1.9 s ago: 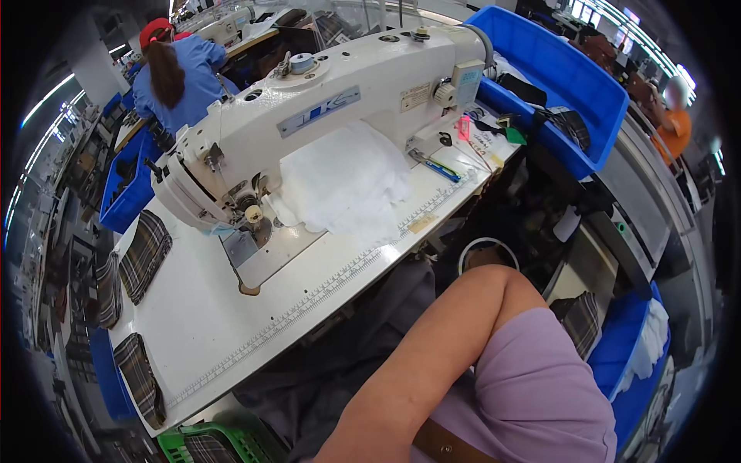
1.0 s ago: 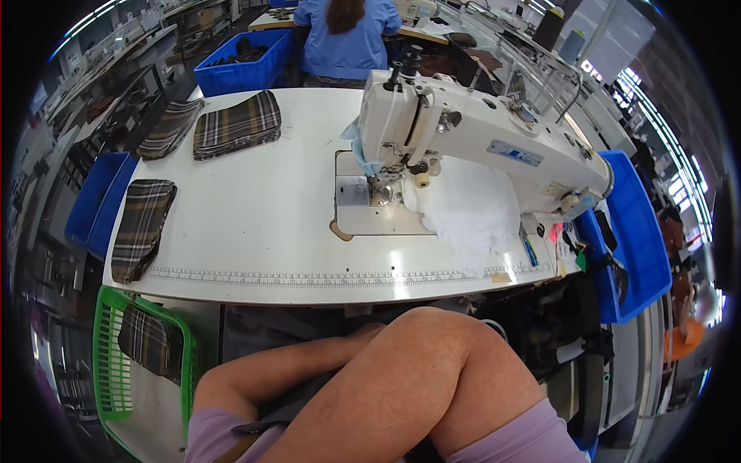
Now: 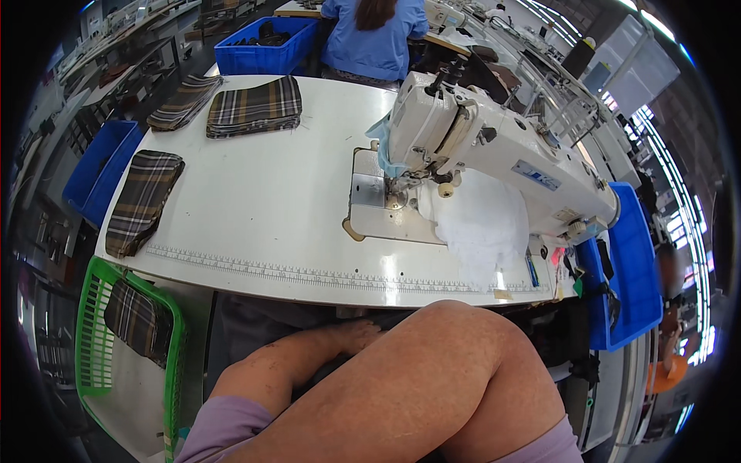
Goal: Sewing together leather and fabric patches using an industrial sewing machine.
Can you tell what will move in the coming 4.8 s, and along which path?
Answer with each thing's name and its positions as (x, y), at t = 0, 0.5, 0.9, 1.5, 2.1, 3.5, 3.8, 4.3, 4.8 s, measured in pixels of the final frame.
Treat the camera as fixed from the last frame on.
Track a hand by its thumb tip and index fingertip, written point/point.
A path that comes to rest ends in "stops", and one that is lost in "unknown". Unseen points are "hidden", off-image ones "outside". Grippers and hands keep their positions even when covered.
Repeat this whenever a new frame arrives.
left hand: (377, 352)/(386, 340) (371, 349)/(378, 342) (379, 343)/(379, 338) (309, 352)/(314, 344) (317, 83)/(324, 74) outside outside (269, 281)/(285, 261) (358, 327)/(379, 317)

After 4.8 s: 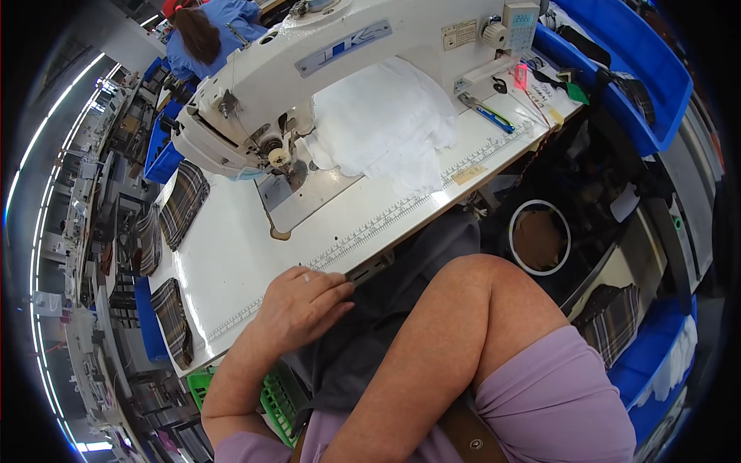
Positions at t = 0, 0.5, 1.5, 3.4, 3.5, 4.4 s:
brown plaid fabric patch: (171, 322) (171, 322) (171, 322) (268, 266) (271, 264) (296, 286)
white lining piece: (384, 123) (389, 128) (330, 263) (319, 287) (325, 284) (261, 258)
left hand: (343, 302)/(348, 285) (364, 165)/(371, 145) (355, 318)/(355, 322) (305, 303)/(298, 282) (315, 304)/(306, 280) (246, 262)/(243, 265)
right hand: (416, 460)/outside (419, 299)/(402, 297) (393, 248)/(410, 216) (285, 226)/(297, 231) (287, 228)/(299, 233) (292, 266)/(299, 262)

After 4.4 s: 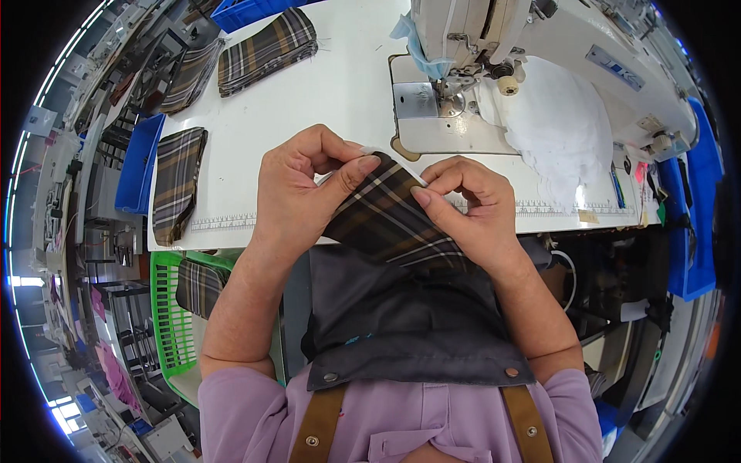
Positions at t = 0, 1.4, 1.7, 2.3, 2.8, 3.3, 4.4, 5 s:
brown plaid fabric patch: (394, 218) (394, 179) (403, 172) (406, 168) (412, 142) (416, 149) (408, 149) (397, 93)
white lining piece: (408, 170) (433, 236) hidden hidden hidden hidden hidden hidden
left hand: (372, 161)/(359, 160) (420, 112)/(414, 105) (425, 102)/(416, 93) (423, 98)/(413, 84) (426, 217)/(436, 200) (424, 214)/(435, 205) (432, 197)/(450, 150) (428, 161)/(438, 143)
right hand: (417, 197)/(428, 198) (447, 153)/(437, 144) (456, 145)/(445, 135) (458, 141)/(445, 129) (466, 196)/(465, 168) (451, 241)/(456, 226) (458, 230)/(459, 218) (456, 165)/(457, 157)

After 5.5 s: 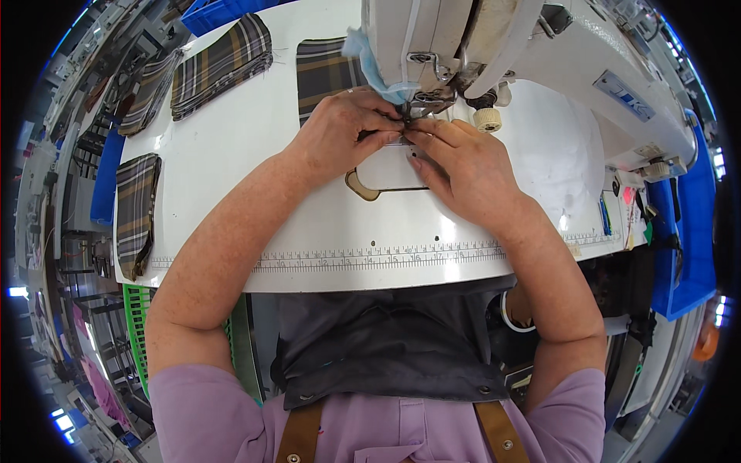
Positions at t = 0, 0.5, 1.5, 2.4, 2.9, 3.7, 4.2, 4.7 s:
brown plaid fabric patch: (333, 83) (314, 151) (307, 100) (355, 179) (356, 134) (325, 85) (324, 154) (322, 124)
left hand: (389, 141)/(398, 127) (397, 163)/(398, 128) (383, 135)/(396, 123) (411, 207)/(393, 117) (384, 218)/(396, 183) (387, 136)/(397, 124) (385, 184)/(396, 131) (378, 177)/(397, 163)
right hand: (419, 159)/(416, 140) (423, 163)/(418, 144) (417, 165)/(417, 134) (414, 172)/(415, 140) (409, 183)/(414, 135) (412, 170)/(417, 132) stops

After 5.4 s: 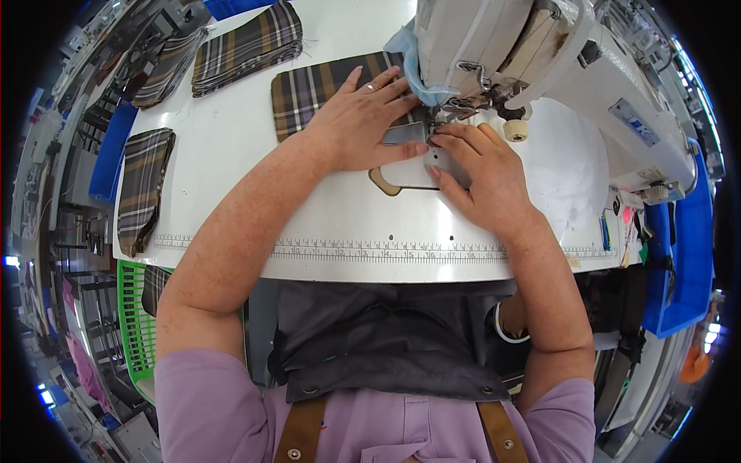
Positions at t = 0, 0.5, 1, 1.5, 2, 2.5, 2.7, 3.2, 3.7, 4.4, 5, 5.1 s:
brown plaid fabric patch: (336, 100) (328, 182) (333, 208) (331, 212) (233, 4) (248, 47) stops
brown plaid fabric patch: (145, 189) (145, 189) (145, 189) (145, 189) (145, 189) (145, 189) (145, 189) (145, 189) (145, 189) (145, 189) (146, 167) (146, 168)
white lining piece: (564, 168) (564, 168) (564, 168) (564, 168) (564, 168) (564, 168) (564, 168) (563, 179) (543, 241) (353, 229) stops
left hand: (418, 147)/(413, 97) (392, 278)/(412, 195) (341, 294)/(364, 241) (308, 257)/(317, 239) (211, 15)/(210, 11) (266, 84)/(267, 75) (389, 150)/(403, 138) (527, 169)/(533, 157) (489, 289)/(495, 288) (186, 202)/(176, 182) (169, 184)/(157, 173) (167, 181)/(157, 175)
right hand: (438, 170)/(441, 140) (420, 179)/(406, 144) (410, 199)/(402, 156) (412, 194)/(412, 144) unknown

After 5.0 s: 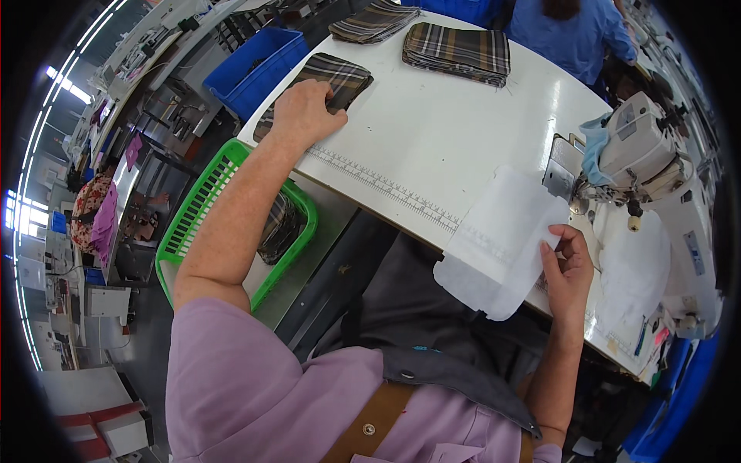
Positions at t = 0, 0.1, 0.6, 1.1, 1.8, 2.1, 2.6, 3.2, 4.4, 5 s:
brown plaid fabric patch: (324, 86) (324, 86) (363, 64) (507, 249) (527, 275) (536, 281) (531, 274) (509, 253) (528, 222) (548, 217)
white lining piece: (501, 243) (501, 243) (496, 240) (520, 319) (564, 227) (570, 237) (570, 243) (543, 308) hidden hidden
left hand: (337, 113)/(326, 97) (336, 109)/(326, 99) (393, 119)/(399, 108) (550, 286)/(549, 268) (537, 230)/(533, 224) (538, 232)/(531, 222) (531, 219)/(529, 204) (540, 192)/(538, 184) (547, 224)/(556, 211) (521, 266)/(534, 264)
right hand: (543, 245)/(549, 230) (542, 245)/(549, 231) (543, 236)/(544, 228) (569, 233)/(562, 236) (547, 257)/(549, 252) (548, 260)/(550, 260) (542, 253)/(546, 258) (549, 243)/(548, 230) (565, 231)/(565, 215) (533, 305)/(544, 292)

